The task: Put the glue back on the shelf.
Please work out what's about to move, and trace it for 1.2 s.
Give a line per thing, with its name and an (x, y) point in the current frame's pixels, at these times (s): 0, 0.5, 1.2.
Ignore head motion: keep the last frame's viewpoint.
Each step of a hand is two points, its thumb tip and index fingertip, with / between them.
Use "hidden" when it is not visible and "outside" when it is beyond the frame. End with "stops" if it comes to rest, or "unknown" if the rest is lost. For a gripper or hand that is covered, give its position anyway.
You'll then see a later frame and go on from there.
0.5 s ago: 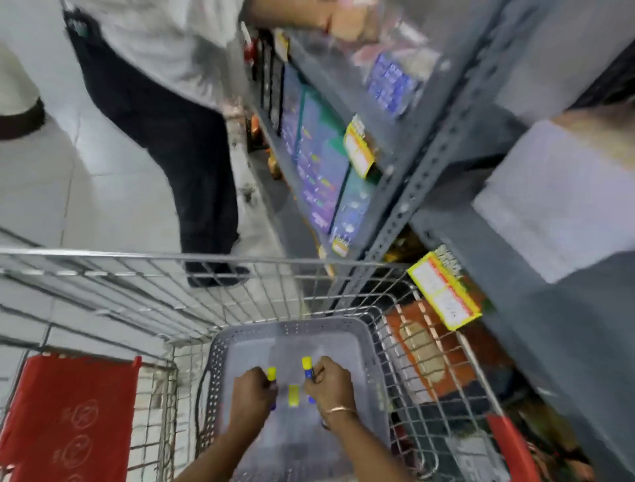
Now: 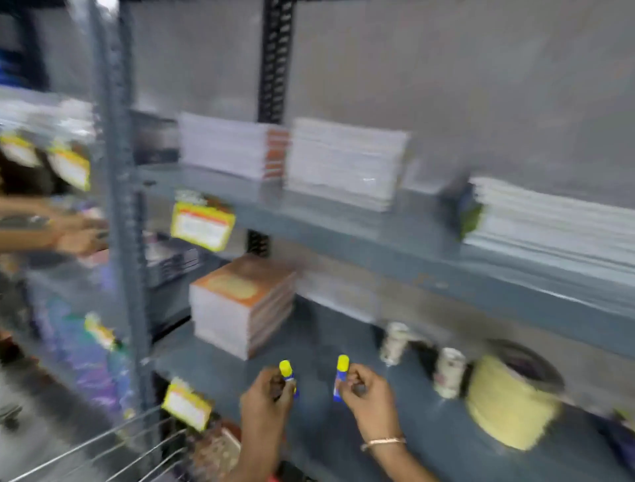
blue glue stick with yellow cap: (289, 377) outside outside
blue glue stick with yellow cap: (341, 375) outside outside
left hand: (302, 388)/(305, 378) outside outside
right hand: (348, 394)/(350, 392) outside outside

